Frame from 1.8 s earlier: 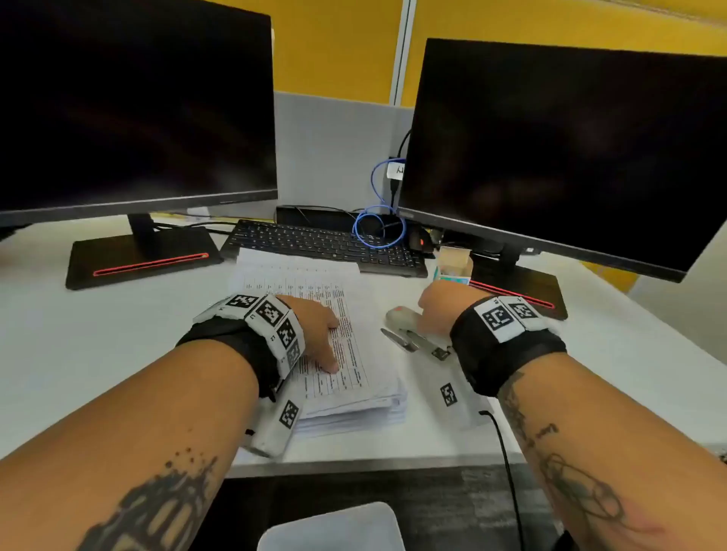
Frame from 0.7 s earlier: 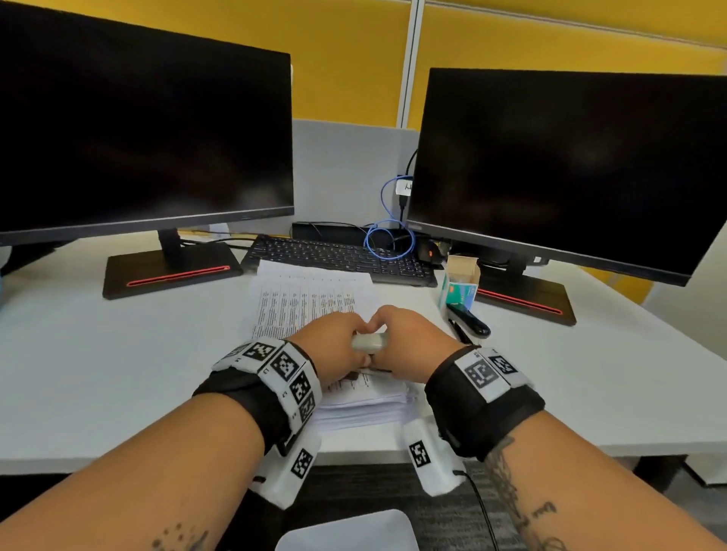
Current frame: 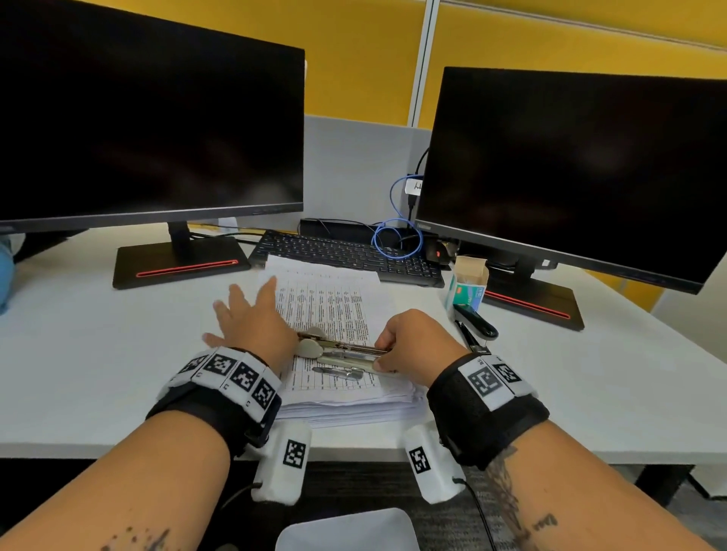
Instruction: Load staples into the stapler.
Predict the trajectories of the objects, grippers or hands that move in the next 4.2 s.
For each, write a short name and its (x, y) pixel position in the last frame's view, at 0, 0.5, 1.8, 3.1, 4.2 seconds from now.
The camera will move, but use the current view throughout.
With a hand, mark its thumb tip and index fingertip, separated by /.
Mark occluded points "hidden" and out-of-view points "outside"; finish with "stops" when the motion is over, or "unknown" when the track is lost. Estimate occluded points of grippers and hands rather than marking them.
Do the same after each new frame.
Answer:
light grey stapler: (338, 354) (364, 363) (365, 364) (370, 361) (357, 363)
strip of staples: hidden hidden hidden (418, 265) (372, 340)
left hand: (280, 331)/(270, 273) (372, 348)/(374, 346) (374, 349)/(373, 346) (363, 348)/(372, 339) (343, 345)/(354, 339)
right hand: (376, 363)/(378, 352) (435, 264)/(444, 269) (466, 289)/(471, 287) (410, 284)/(408, 266) (374, 350)/(364, 337)

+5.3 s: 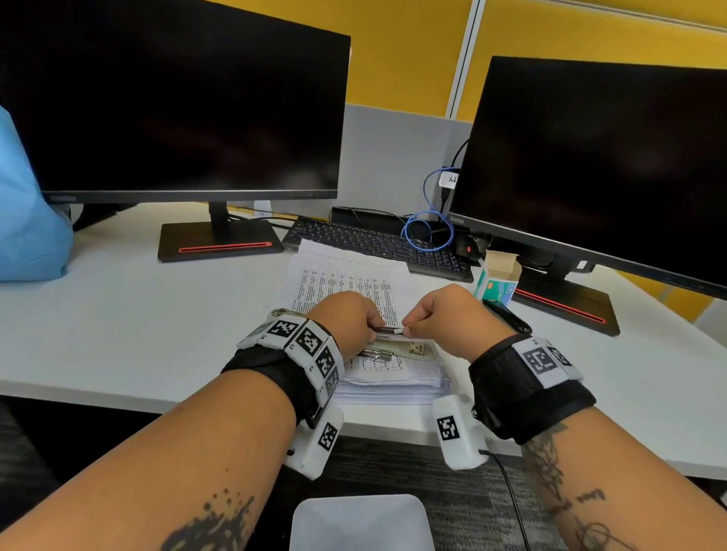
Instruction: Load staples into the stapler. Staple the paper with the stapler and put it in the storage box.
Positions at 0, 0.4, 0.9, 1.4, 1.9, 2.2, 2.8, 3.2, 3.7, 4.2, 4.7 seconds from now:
light grey stapler: (384, 347) (382, 346) (380, 345) (381, 347) (385, 347) (384, 347) (360, 336) (376, 324) (390, 340) (433, 310) (449, 323)
left hand: (374, 330)/(383, 321) (374, 329)/(383, 320) (372, 332)/(380, 324) (373, 333)/(381, 324) (372, 331)/(380, 321) (373, 331)/(382, 321) (310, 333)/(298, 318) (374, 285)/(374, 267) (371, 339)/(393, 323) (355, 351)/(326, 309) (391, 369)/(391, 359)
right hand: (406, 331)/(404, 329) (404, 330)/(400, 333) (403, 329)/(388, 331) (404, 333)/(395, 335) (395, 331)/(390, 320) (400, 334)/(395, 327) (413, 336)/(403, 327) (406, 340)/(401, 321) (389, 330)/(406, 336) (462, 305)/(467, 280) (456, 309)/(467, 328)

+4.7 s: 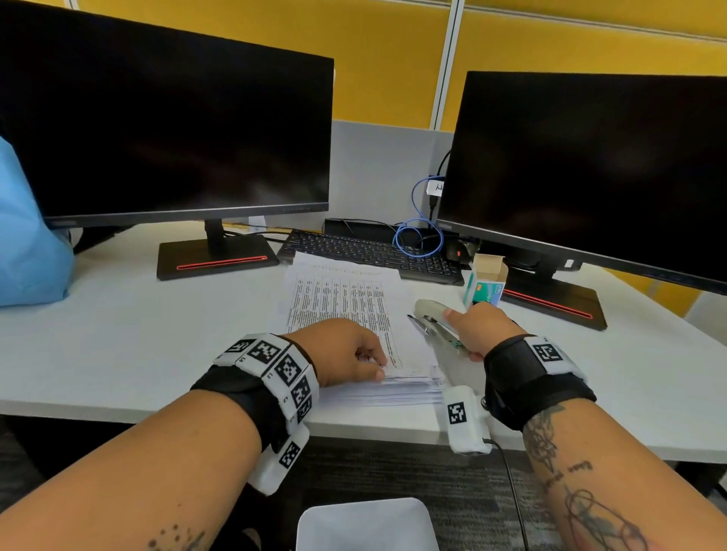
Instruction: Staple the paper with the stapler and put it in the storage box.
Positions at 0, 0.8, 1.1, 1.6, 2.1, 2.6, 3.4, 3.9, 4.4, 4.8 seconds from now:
light grey stapler: (440, 325) (431, 323) (431, 323) hidden hidden hidden (454, 332) (459, 232) (484, 250) (488, 248)
printed paper sheets: (348, 312) (348, 312) (348, 314) (406, 341) (385, 327) (370, 386) (365, 405) (375, 405) (405, 399) (426, 387)
left hand: (384, 371)/(385, 362) (398, 373)/(400, 363) (391, 346)/(380, 348) (417, 312)/(406, 314) (321, 277)/(324, 263) (343, 287)/(348, 290) (340, 316)/(351, 310) (366, 314)/(374, 321) (417, 327)/(405, 347) (437, 331)/(416, 355)
right hand: (446, 311)/(458, 330) (434, 369)/(411, 343) (433, 363)/(416, 358) (442, 340)/(431, 325) (450, 342)/(431, 317) (471, 326)/(470, 320) (452, 330)/(464, 338) (442, 226)/(452, 228) (467, 216)/(447, 228) (465, 215)/(442, 239)

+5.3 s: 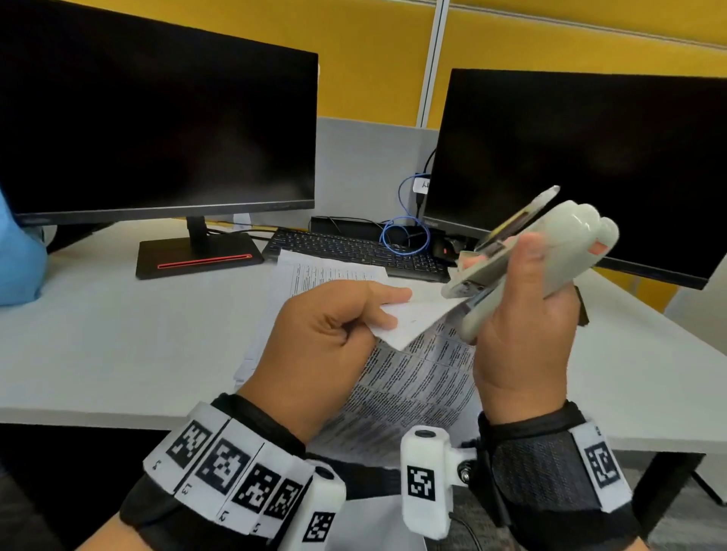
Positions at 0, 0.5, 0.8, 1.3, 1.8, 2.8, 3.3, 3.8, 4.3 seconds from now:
light grey stapler: (534, 259) (526, 272) (489, 250) (489, 236) (542, 276) (480, 255) (518, 251) (546, 258) (490, 275)
printed paper sheets: (403, 381) (402, 388) (401, 383) (413, 379) (405, 392) (402, 400) (408, 391) (398, 415) (380, 430)
left hand: (372, 326)/(394, 328) (390, 315)/(396, 305) (408, 313)/(402, 283) (426, 328)/(419, 303) (384, 329)/(395, 329) (439, 304)/(406, 272) (394, 329)/(409, 326) (385, 347)/(389, 349) (368, 333)/(365, 339)
right hand: (539, 232)/(500, 247) (533, 242)/(498, 248) (490, 213)/(448, 230) (470, 198)/(445, 234) (571, 261)/(511, 258) (470, 232)/(441, 241) (543, 211)/(488, 222) (583, 217)/(528, 223) (491, 236)/(476, 256)

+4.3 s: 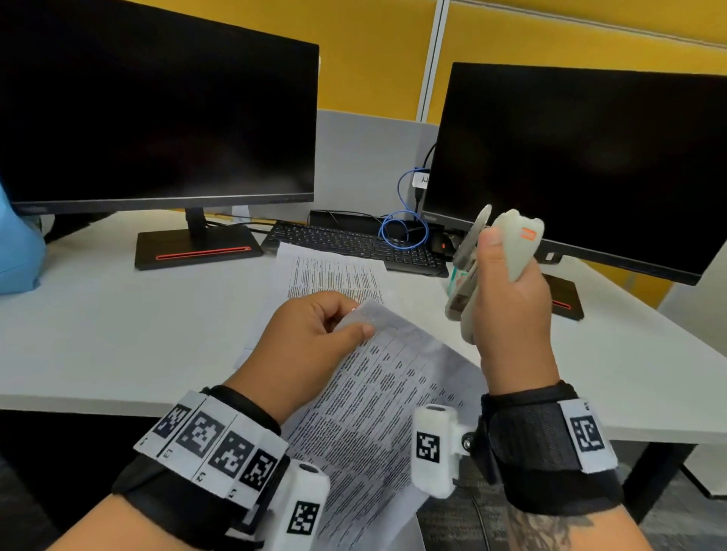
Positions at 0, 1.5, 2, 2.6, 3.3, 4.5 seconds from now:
light grey stapler: (491, 264) (441, 374) (441, 374) (441, 374) hidden hidden
printed paper sheets: (381, 415) (352, 550) outside stops
printed paper sheets with red writing: (329, 281) (329, 281) (329, 281) (329, 281) (327, 300) (353, 372)
left hand: (368, 323)/(366, 329) (316, 461)/(326, 464) (327, 455)/(341, 436) (331, 349)/(333, 337) (330, 307)/(322, 326) (289, 360)/(314, 346)
right hand: (491, 227)/(475, 248) (408, 453)/(387, 459) (400, 476)/(370, 449) (421, 323)/(402, 317) (386, 321)/(372, 328) (399, 339)/(421, 306)

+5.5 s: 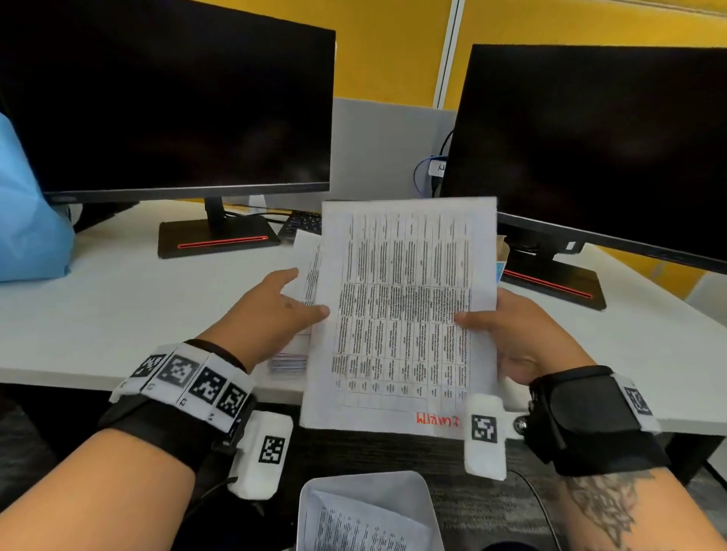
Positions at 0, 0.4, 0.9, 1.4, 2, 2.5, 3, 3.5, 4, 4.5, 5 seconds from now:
light grey stapler: hidden hidden (483, 356) (545, 203) (496, 225) (496, 221) (502, 218) (559, 227) (572, 235) (498, 215) (502, 217)
printed paper sheets with red writing: (403, 316) (387, 344) (371, 399) (383, 390) (421, 381) (441, 369) (452, 381) (437, 369) (426, 372) stops
left hand: (329, 304)/(296, 267) (316, 250)/(331, 245) (328, 290)/(336, 279) (364, 285)/(369, 293) (428, 296)/(412, 306) (442, 311)/(434, 302) (450, 310)/(435, 292) (428, 315)/(435, 320) (417, 309)/(422, 301) (440, 308)/(409, 235) (451, 316)/(418, 254)
right hand: (458, 324)/(446, 298) (454, 322)/(445, 314) (464, 328)/(480, 335) (509, 196)/(534, 191) (473, 195)/(450, 217) (459, 191)/(445, 227) (458, 189)/(449, 226) (559, 196)/(511, 219) (592, 205)/(498, 223) (476, 180)/(444, 211) (482, 188)/(454, 220)

